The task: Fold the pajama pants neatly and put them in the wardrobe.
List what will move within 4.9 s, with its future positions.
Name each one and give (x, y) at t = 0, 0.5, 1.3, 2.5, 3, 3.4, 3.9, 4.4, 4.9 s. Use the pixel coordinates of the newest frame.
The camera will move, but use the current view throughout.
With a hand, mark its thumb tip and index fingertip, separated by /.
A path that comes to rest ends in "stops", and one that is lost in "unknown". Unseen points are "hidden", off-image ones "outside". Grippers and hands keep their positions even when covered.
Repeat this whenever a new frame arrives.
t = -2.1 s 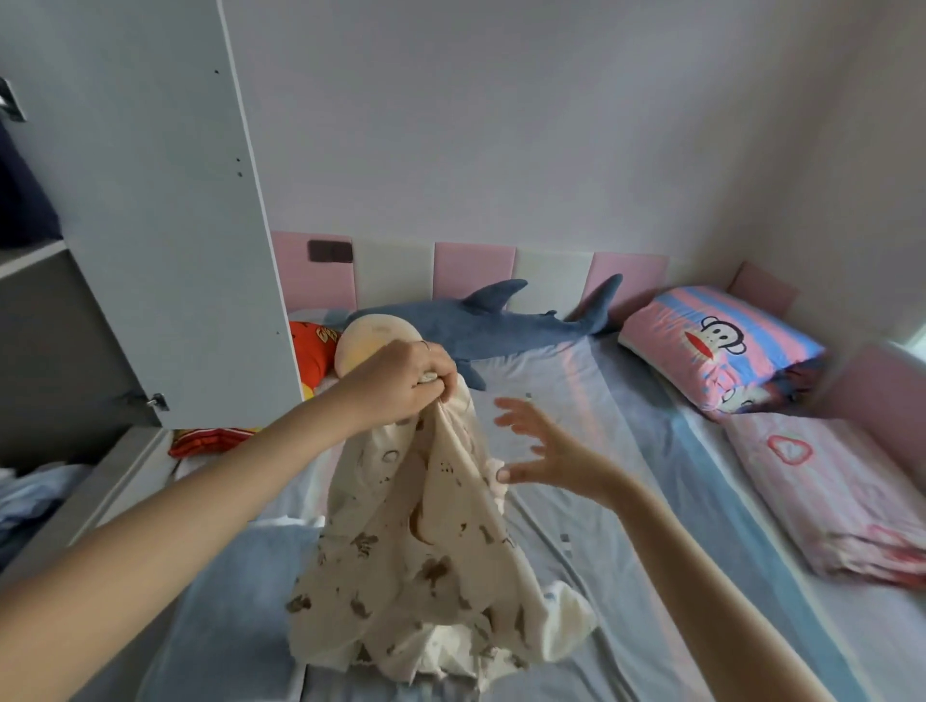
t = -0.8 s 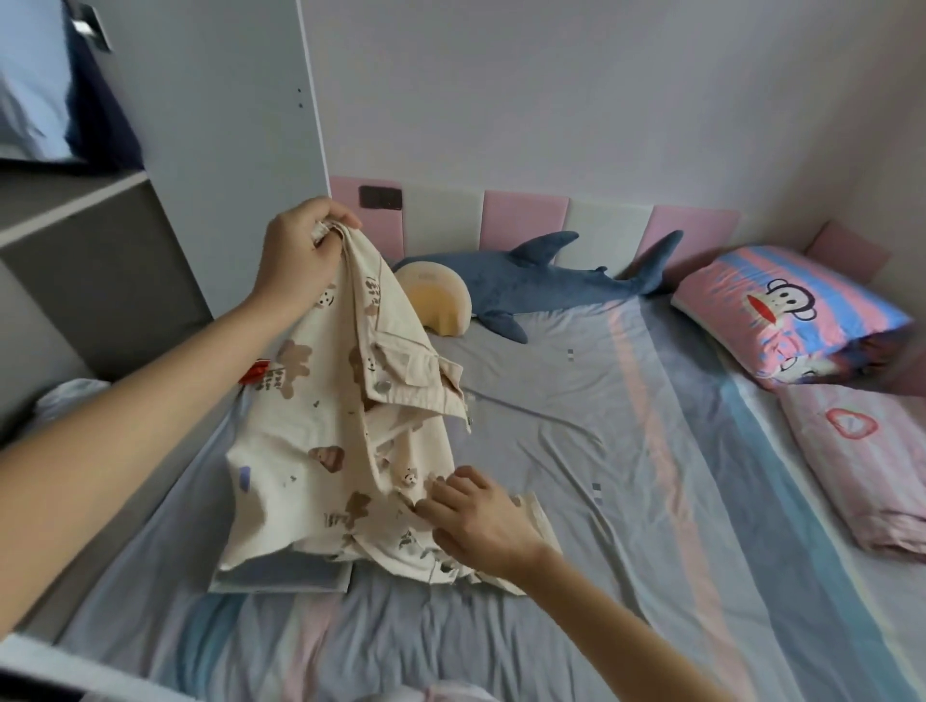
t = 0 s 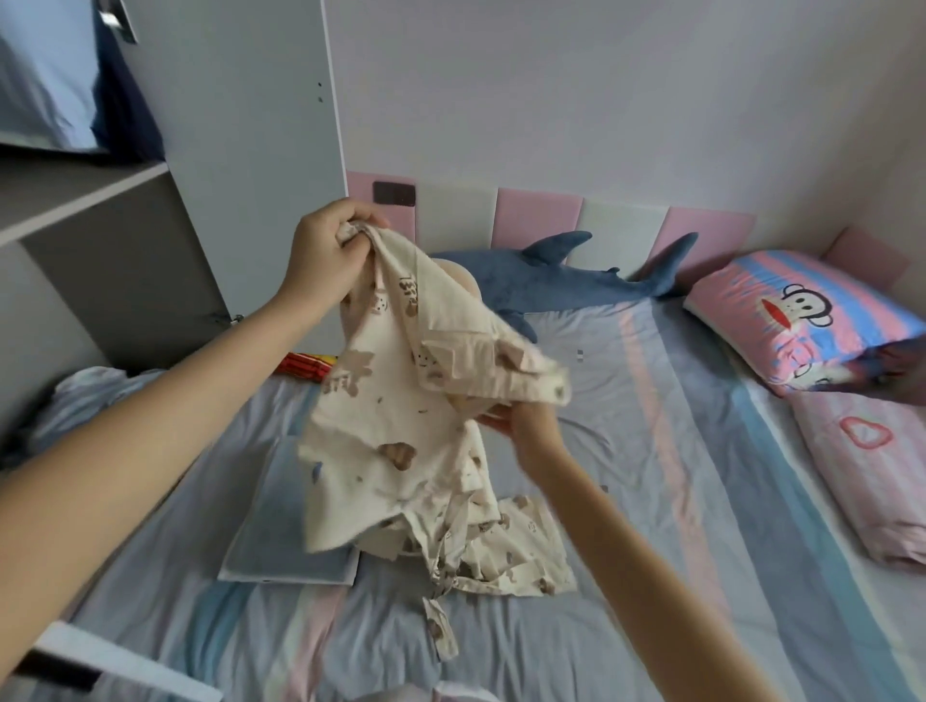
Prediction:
cream dog-print pajama pants: (420, 412) (473, 447) (435, 475) (493, 469) (508, 529) (478, 577) (598, 64) (565, 296) (497, 463)
left hand: (355, 237)/(385, 224) (400, 312)/(398, 334) (406, 359)/(416, 374) (380, 398)/(389, 393) (381, 499)/(382, 507) (418, 482)/(419, 486) outside (452, 281)/(470, 273) (377, 546)/(381, 536)
right hand: (505, 383)/(485, 372) (593, 368)/(582, 355) (460, 481)/(473, 503) (647, 388)/(627, 372) (657, 584)/(646, 580) (647, 586)/(646, 605) outside (698, 306)/(682, 289) (614, 607)/(602, 590)

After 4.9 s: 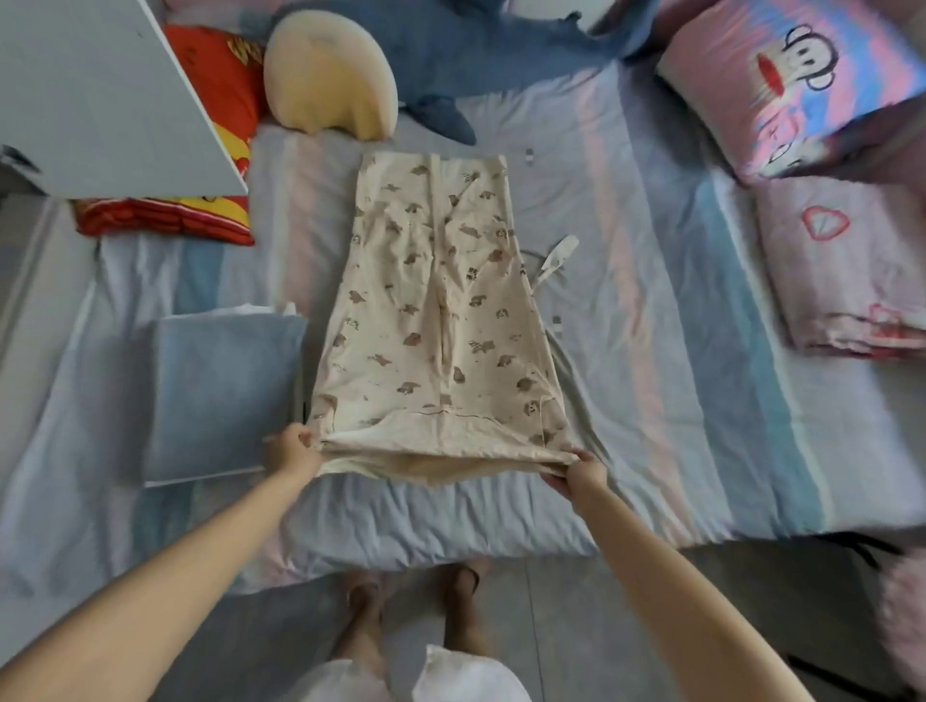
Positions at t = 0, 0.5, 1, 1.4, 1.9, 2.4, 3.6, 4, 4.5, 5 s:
cream dog-print pajama pants: (438, 333) (483, 106) outside (483, 308) (469, 352) (465, 389) (455, 403) (448, 416) (437, 450) (446, 470)
left hand: (309, 451)/(312, 436) outside outside (344, 377)/(354, 353) (367, 478)/(370, 470) (400, 527)/(385, 530) (402, 494)/(390, 491) (409, 553)/(407, 542) (409, 577)/(417, 560) (391, 611)/(389, 623)
right hand: (572, 460)/(560, 448) (684, 50)/(694, 12) outside (604, 402)/(602, 380) (549, 480)/(534, 481) (485, 538)/(490, 533) (476, 495)/(477, 516) (438, 548)/(434, 539) (412, 574)/(409, 559) (430, 655)/(425, 634)

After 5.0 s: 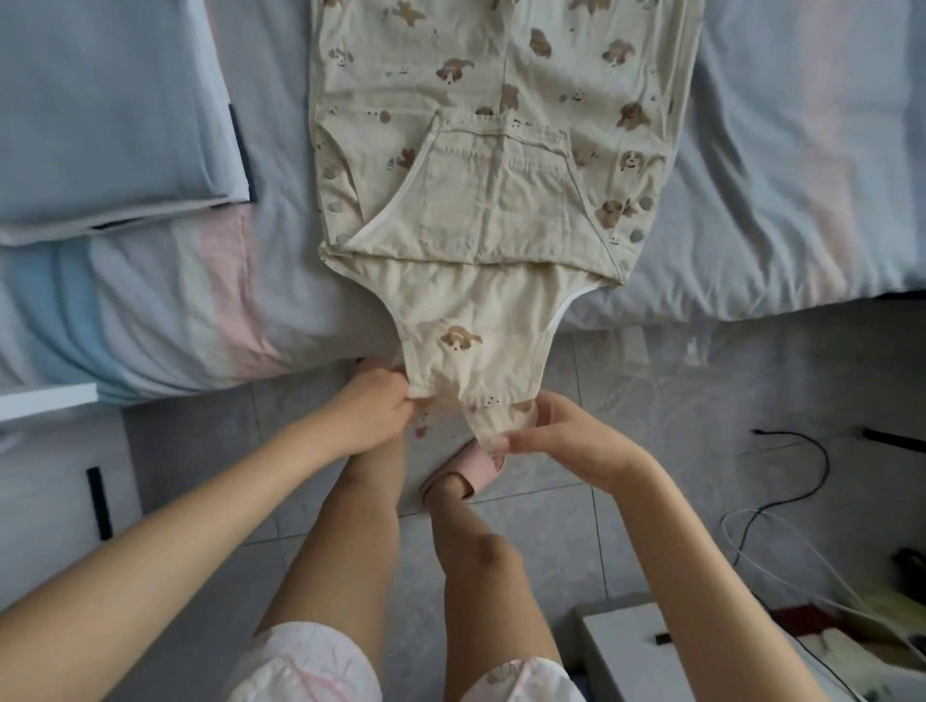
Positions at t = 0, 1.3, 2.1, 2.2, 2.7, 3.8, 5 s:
cream dog-print pajama pants: (495, 159) hidden outside (505, 16) (513, 1) (502, 106) (498, 119)

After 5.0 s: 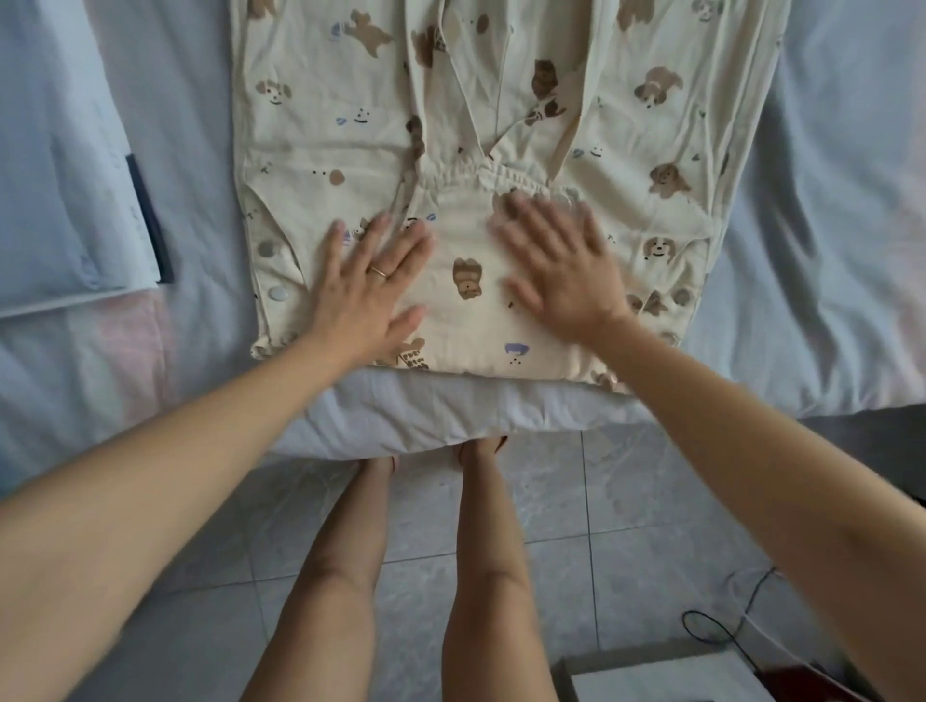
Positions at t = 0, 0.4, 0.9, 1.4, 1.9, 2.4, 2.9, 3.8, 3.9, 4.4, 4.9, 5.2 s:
cream dog-print pajama pants: (489, 174) (495, 148) (486, 170) (484, 164) outside hidden hidden hidden hidden hidden hidden hidden
left hand: (425, 309)/(426, 238) (439, 263)/(448, 192) (326, 347)/(314, 290) (310, 338)/(269, 325) (350, 266)/(292, 154) unknown
right hand: (497, 284)/(494, 224) (486, 282)/(478, 219) (615, 377)/(664, 338) (612, 355)/(627, 354) (743, 209)/(758, 138) unknown

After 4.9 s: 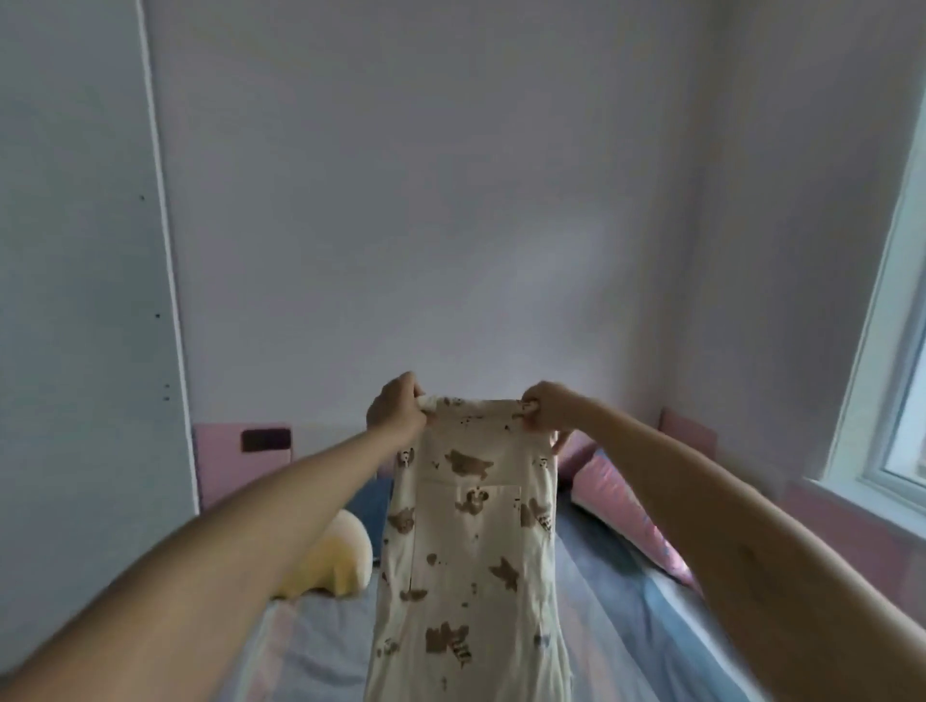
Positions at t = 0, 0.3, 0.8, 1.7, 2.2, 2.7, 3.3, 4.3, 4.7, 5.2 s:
cream dog-print pajama pants: (470, 557) (472, 433) (487, 564) outside outside outside outside outside outside outside
left hand: (415, 411)/(416, 403) (416, 272)/(433, 247) (429, 560)/(433, 545) outside outside outside outside outside outside outside
right hand: (532, 426)/(526, 425) (547, 278)/(532, 267) (544, 548)/(536, 543) outside outside outside outside outside outside outside

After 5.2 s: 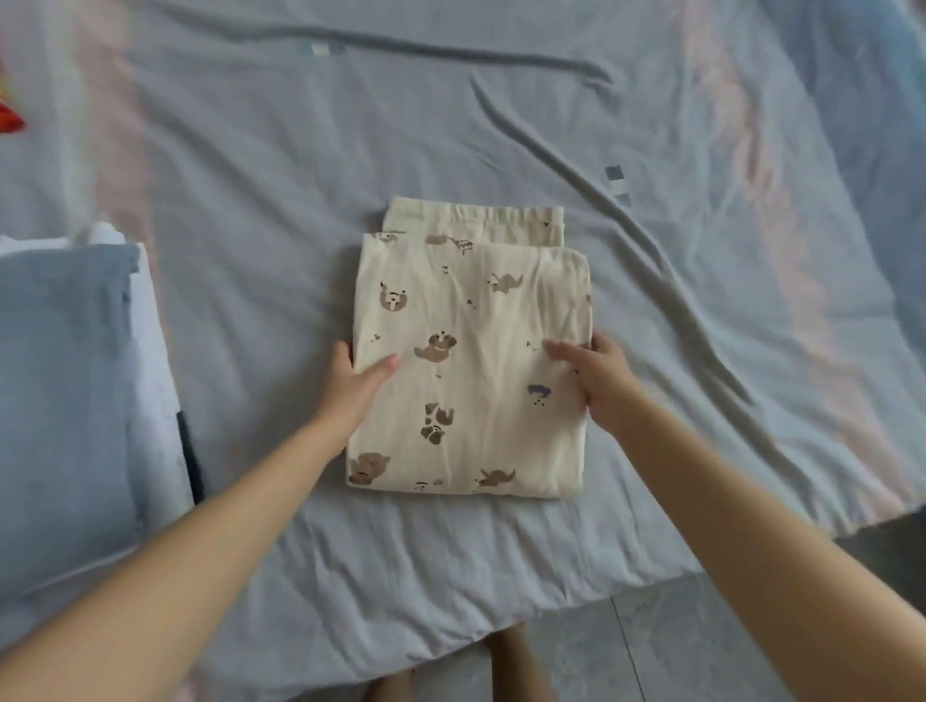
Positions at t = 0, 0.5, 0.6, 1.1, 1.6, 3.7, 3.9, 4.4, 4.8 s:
cream dog-print pajama pants: (470, 362) (476, 333) (475, 333) (312, 306) outside hidden hidden hidden hidden
left hand: (397, 354)/(370, 343) (401, 320)/(374, 313) (412, 326)/(360, 320) (215, 325)/(184, 301) outside unknown
right hand: (541, 346)/(552, 338) (553, 296)/(563, 302) (529, 297)/(564, 301) (392, 316)/(406, 289) (35, 390)/(85, 353) unknown

